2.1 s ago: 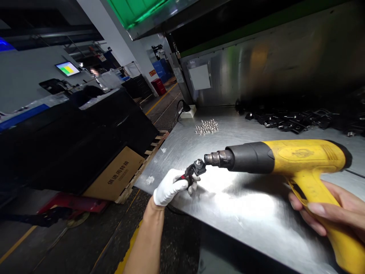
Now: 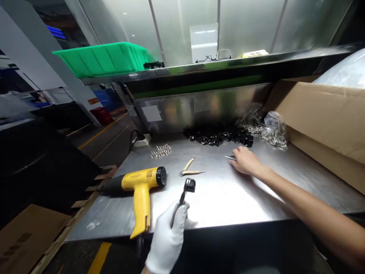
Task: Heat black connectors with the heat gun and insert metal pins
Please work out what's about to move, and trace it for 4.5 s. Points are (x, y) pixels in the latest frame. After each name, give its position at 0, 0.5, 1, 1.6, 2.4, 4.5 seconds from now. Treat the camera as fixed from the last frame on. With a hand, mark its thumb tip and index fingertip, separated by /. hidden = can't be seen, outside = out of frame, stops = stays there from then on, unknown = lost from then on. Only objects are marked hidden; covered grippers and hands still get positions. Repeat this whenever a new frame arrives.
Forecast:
red and black pliers: (182, 199) (197, 185) (198, 187) (199, 189) (202, 188) (205, 190)
black connector: (190, 185) (209, 176) (208, 181) (210, 183) (211, 181) (214, 180)
L-shaped hex key: (232, 158) (230, 168) (230, 173) (229, 175) (231, 174) hidden
small metal pin: (189, 182) hidden hidden (217, 179) (219, 177) (222, 178)
left hand: (184, 208)/(187, 215) (202, 189)/(196, 187) (201, 192)/(196, 189) (203, 193)/(197, 189) (206, 192)/(198, 194) (211, 194)/(200, 198)
right hand: (226, 160)/(227, 155) (232, 170)/(230, 170) (231, 176)/(229, 178) (230, 177)/(229, 180) (230, 177)/(230, 183) unknown

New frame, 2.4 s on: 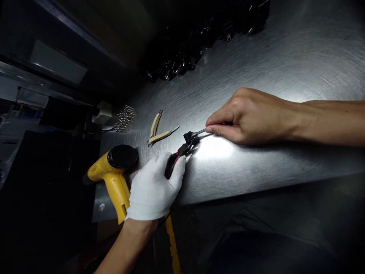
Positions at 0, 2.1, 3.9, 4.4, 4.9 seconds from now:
red and black pliers: (177, 155) (181, 158) (185, 164) (186, 167) (190, 161)
black connector: (190, 139) (192, 138) (199, 152) (203, 155) (207, 148)
L-shaped hex key: (205, 130) hidden hidden (217, 144) (214, 151)
small metal pin: (194, 135) (197, 136) (205, 149) (202, 160) (199, 171)
left hand: (182, 161)/(175, 164) (188, 163)/(177, 169) (189, 173)/(177, 163) (190, 173)/(178, 161) (193, 167)/(180, 158)

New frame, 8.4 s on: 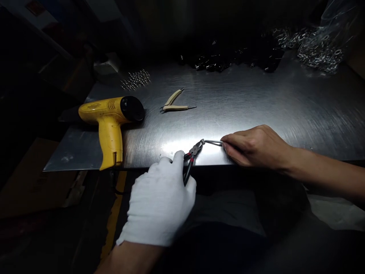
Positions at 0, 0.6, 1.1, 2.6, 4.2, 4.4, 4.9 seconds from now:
red and black pliers: (191, 156) (192, 157) (193, 156) (174, 167) stops
L-shaped hex key: (217, 142) (215, 138) (215, 140) hidden (250, 109) stops
cream-handled cutters: (173, 104) (173, 104) (173, 104) (170, 108) (187, 152) stops
small metal pin: (202, 142) (204, 142) (205, 142) (180, 152) stops
left hand: (186, 173)/(181, 167) (188, 174)/(181, 166) (189, 173)/(181, 167) (171, 177)/(177, 195) (177, 175)/(188, 175) unknown
right hand: (228, 145)/(224, 145) (225, 140)/(222, 140) (226, 143)/(225, 146) (175, 122)/(164, 100) (182, 155)/(194, 162) (183, 153)/(194, 162) (183, 152)/(196, 164)

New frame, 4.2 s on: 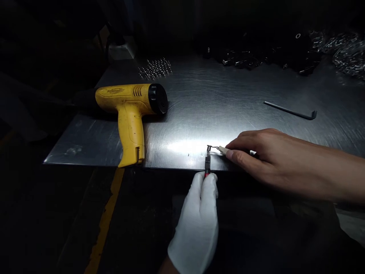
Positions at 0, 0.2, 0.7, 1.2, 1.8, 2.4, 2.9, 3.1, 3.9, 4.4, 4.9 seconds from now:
red and black pliers: (207, 169) (207, 169) (206, 168) (206, 167) (206, 168) (198, 168) (196, 164) (195, 163) (190, 156) (121, 59) (139, 67)
cream-handled cutters: (225, 151) (224, 151) (226, 150) (224, 152) (227, 151) (224, 156) (319, 152) outside (353, 93) (320, 61) (318, 59)
small metal pin: (209, 148) (208, 148) (207, 148) (206, 148) (204, 147) (195, 148) (192, 144) (191, 142) (196, 130) hidden hidden
right hand: (228, 155)/(234, 164) (229, 153)/(234, 164) (229, 151)/(236, 166) (228, 155)/(241, 173) (230, 153)/(240, 176) (222, 162)/(220, 161) (295, 160)/(291, 162) outside unknown

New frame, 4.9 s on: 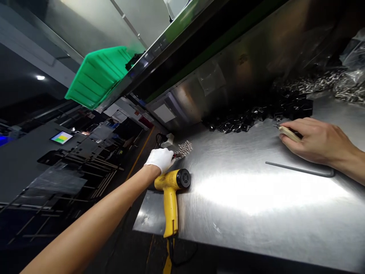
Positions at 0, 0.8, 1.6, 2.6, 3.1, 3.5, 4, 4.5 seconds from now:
red and black pliers: (176, 156) (196, 133) (211, 125) (191, 140) (231, 199) (252, 198) (242, 194) (251, 197)
black connector: hidden hidden hidden (202, 127) (248, 181) (269, 181) (263, 178) (272, 184)
cream-handled cutters: (289, 134) (287, 132) (283, 133) (283, 134) (309, 143) stops
left hand: (176, 159)/(170, 158) (198, 137)/(192, 133) (208, 126)/(205, 122) (194, 142)/(191, 145) (236, 213)/(232, 218) (257, 224)/(255, 203) (247, 210)/(254, 211) (252, 210)/(256, 218)
right hand: (283, 137)/(280, 128) (283, 134)/(277, 128) (282, 135)/(275, 129) (282, 136)/(279, 135) (264, 183)/(248, 152) unknown

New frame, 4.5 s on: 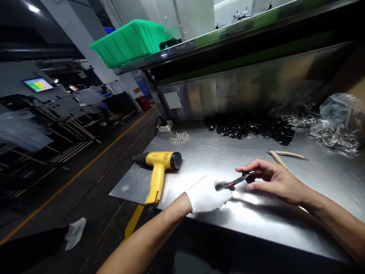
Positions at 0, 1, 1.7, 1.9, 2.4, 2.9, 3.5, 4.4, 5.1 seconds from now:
yellow heat gun: (160, 162) (160, 162) (193, 165) (220, 160) (245, 144) stops
red and black pliers: (230, 184) (85, 256) (103, 234) (137, 189) (179, 151) stops
black connector: (250, 177) (88, 224) (107, 210) (140, 172) (185, 141) (188, 143) stops
left hand: (229, 193)/(230, 200) (99, 255)/(101, 259) (107, 232)/(119, 234) (142, 186)/(147, 192) (182, 154)/(183, 153) stops
right hand: (250, 187)/(244, 173) (148, 191)/(164, 197) (192, 188)/(198, 191) (223, 190)/(225, 184) (242, 167)/(240, 169) (244, 169)/(240, 173) stops

